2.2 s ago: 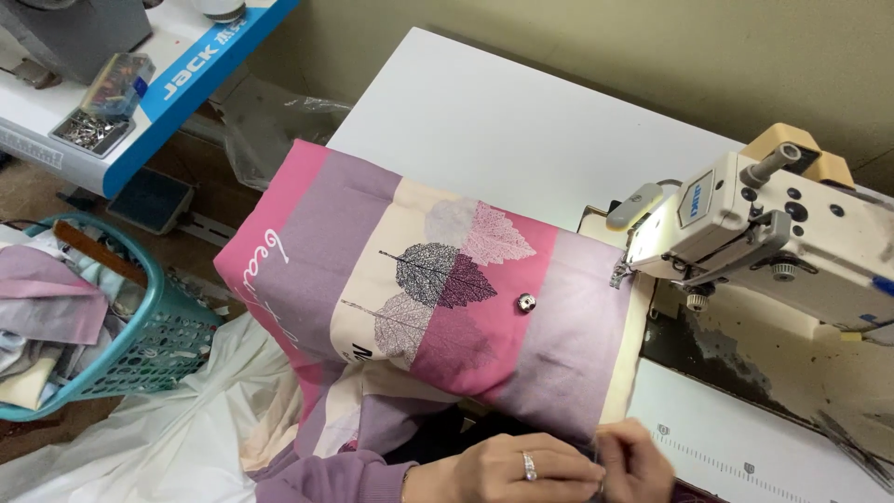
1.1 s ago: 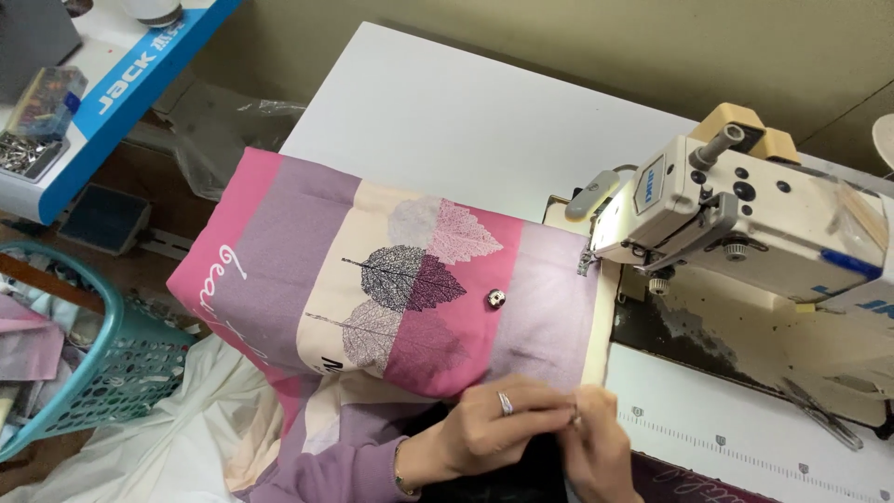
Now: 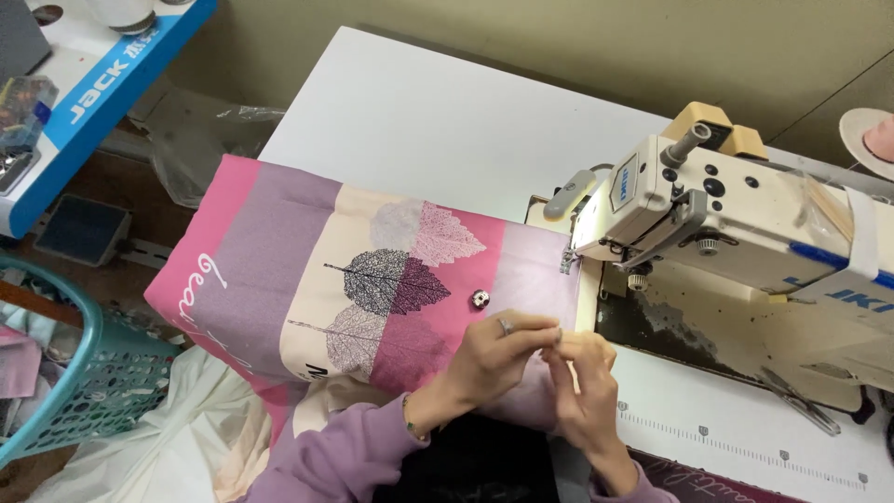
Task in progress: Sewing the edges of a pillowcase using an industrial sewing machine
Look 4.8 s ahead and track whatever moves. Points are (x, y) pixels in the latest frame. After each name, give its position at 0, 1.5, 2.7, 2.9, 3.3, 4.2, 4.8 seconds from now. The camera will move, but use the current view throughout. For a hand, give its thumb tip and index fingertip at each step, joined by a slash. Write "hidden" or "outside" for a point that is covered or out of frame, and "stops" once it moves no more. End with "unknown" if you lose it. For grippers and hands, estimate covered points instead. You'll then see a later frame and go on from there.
left hand: (534, 340)/(558, 339) (531, 439)/(550, 431) (543, 383)/(564, 383) (545, 370)/(570, 368) (561, 361)/(580, 352) (527, 460)/(555, 444) (535, 450)/(563, 444)
right hand: (560, 351)/(552, 351) (542, 467)/(534, 464) (572, 372)/(565, 377) (580, 354)/(576, 359) (573, 339)/(565, 340) (550, 452)/(544, 449) (575, 422)/(570, 424)

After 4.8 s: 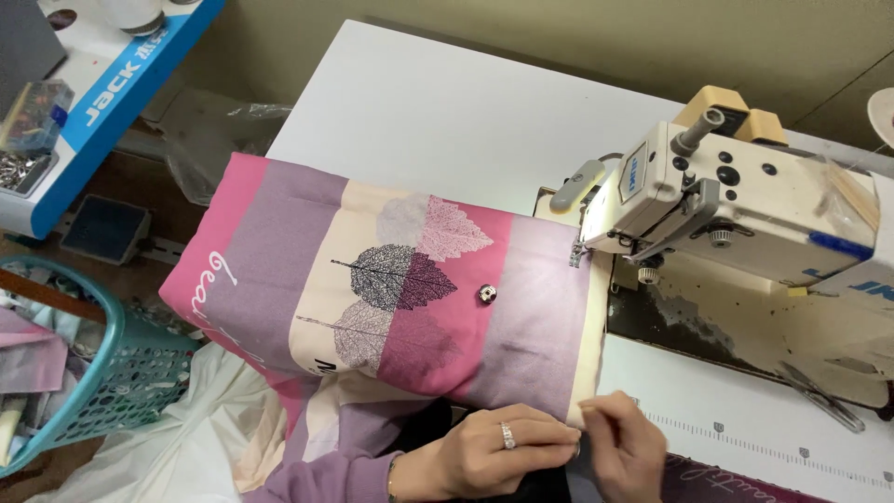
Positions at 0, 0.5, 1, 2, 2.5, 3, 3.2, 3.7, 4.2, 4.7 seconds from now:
left hand: (539, 446)/(569, 441) (559, 398)/(581, 396) (561, 361)/(576, 355) outside (561, 458)/(579, 457) (547, 423)/(565, 420) (539, 402)/(559, 399) (542, 370)/(562, 372) (546, 333)/(567, 334) (571, 333)/(589, 335)
right hand: (584, 418)/(579, 420) (589, 401)/(580, 403) (575, 376)/(569, 383) (594, 414)/(569, 405) (578, 444)/(573, 445) (579, 410)/(572, 417) (564, 412)/(558, 421) (566, 385)/(561, 392) (553, 350)/(554, 356) (581, 314)/(565, 316)

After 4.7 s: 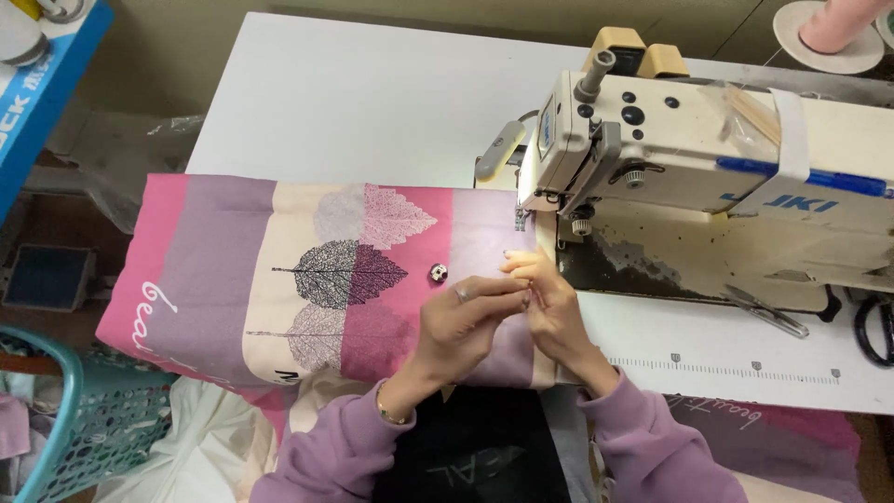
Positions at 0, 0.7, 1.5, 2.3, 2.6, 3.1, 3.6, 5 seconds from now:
small metal bobbin: hidden hidden hidden hidden (513, 321) (523, 309) (534, 296) hidden
left hand: (513, 302)/(528, 300) (495, 438)/(523, 411) (508, 398)/(528, 386) (497, 354)/(516, 347) (500, 332)/(513, 325) (508, 310)/(526, 311) (524, 302)/(528, 303) (500, 354)/(517, 344)
right hand: (525, 280)/(512, 285) (578, 347)/(574, 354) (543, 355)/(535, 359) (528, 327)/(527, 339) (524, 324)/(525, 337) (521, 298)/(523, 309) (536, 260)/(523, 258) (537, 327)/(536, 327)

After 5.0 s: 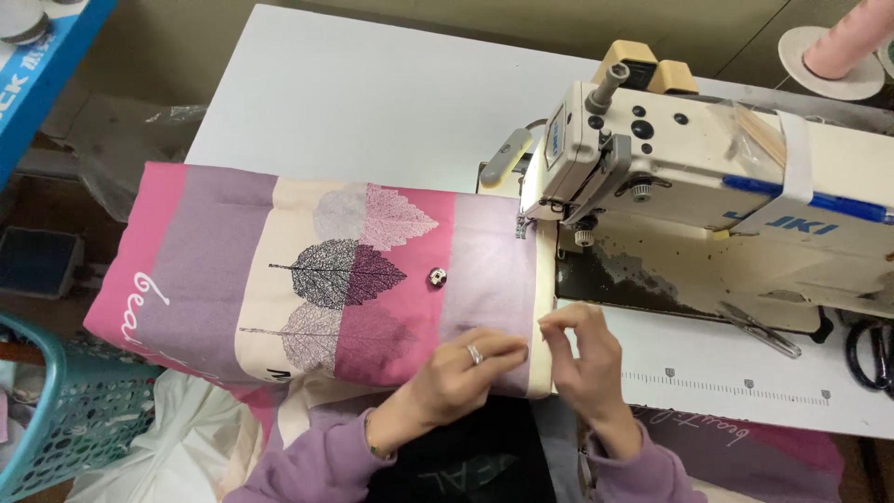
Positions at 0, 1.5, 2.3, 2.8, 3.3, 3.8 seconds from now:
metal bobbin case: (436, 277) (436, 277) (436, 277) (490, 336) (493, 340) (502, 358)
small metal bobbin: hidden (519, 407) (522, 352) (497, 340) hidden hidden
metal thread snips: (760, 330) (614, 311) (628, 326) stops
left hand: (503, 360)/(520, 350) (507, 413)/(512, 388) (480, 340)/(468, 299) (495, 347)/(491, 316) (499, 345)/(499, 319) (500, 354)/(502, 312)
right hand: (538, 333)/(537, 334) (595, 313)/(607, 296) (509, 366)/(515, 339) (491, 353)/(498, 325) (519, 342)/(516, 337) (517, 333)/(520, 341)

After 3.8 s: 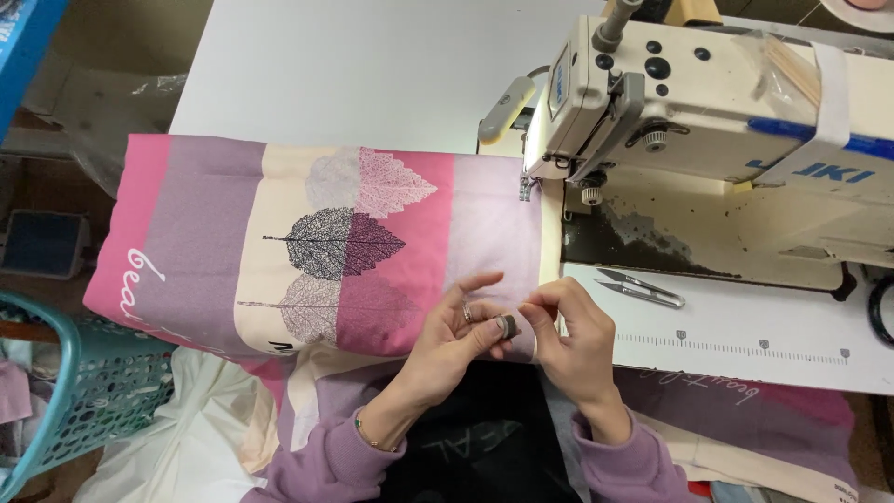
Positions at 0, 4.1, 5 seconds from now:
left hand: (503, 322)/(505, 278) (519, 185)/(512, 186) (523, 184)/(526, 180)
right hand: (520, 299)/(524, 308) outside (604, 214)/(601, 200)

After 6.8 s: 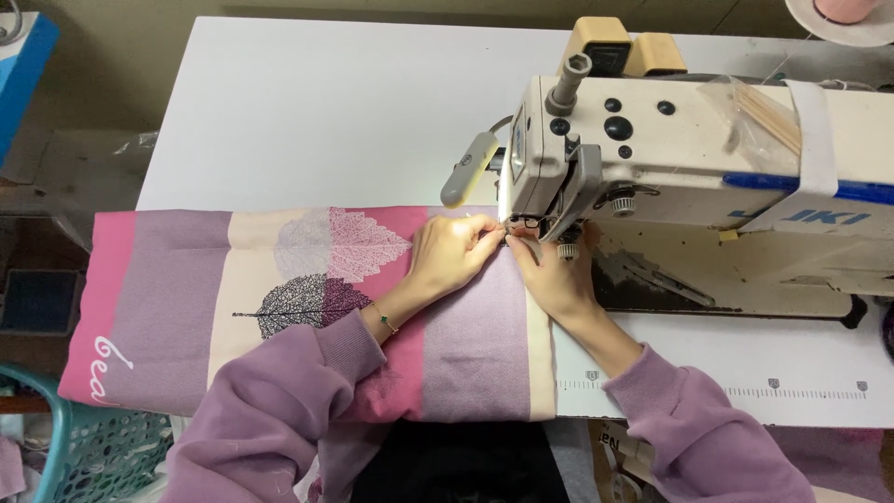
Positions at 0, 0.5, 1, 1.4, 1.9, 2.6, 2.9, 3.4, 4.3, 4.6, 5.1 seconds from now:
pink and purple leaf-print pillowcase: (310, 314) (310, 314) (310, 314) (310, 314) (310, 314) (310, 314) (314, 320) (297, 215) (301, 231) (297, 235) (294, 233)
metal thread snips: (675, 285) (675, 285) (675, 285) (675, 285) (675, 285) (675, 285) (675, 285) (675, 285) (675, 285) (618, 280) (437, 305)
left hand: (493, 238)/(495, 235) (492, 238)/(495, 235) (495, 238)/(498, 235) (495, 238)/(496, 235) (494, 240)/(497, 235) (225, 267)/(201, 246) (144, 297)/(97, 293) outside (417, 225)/(432, 208) (436, 274)/(455, 267) (440, 283)/(455, 242)
right hand: (509, 239)/(515, 236) (505, 237)/(511, 232) (513, 243)/(518, 241) (510, 241)/(517, 242) (509, 243)/(518, 242) (666, 238)/(671, 234) (541, 335)/(511, 297) (381, 390)/(378, 372) (630, 302)/(642, 277) (650, 272)/(634, 261) (460, 296)/(463, 278)

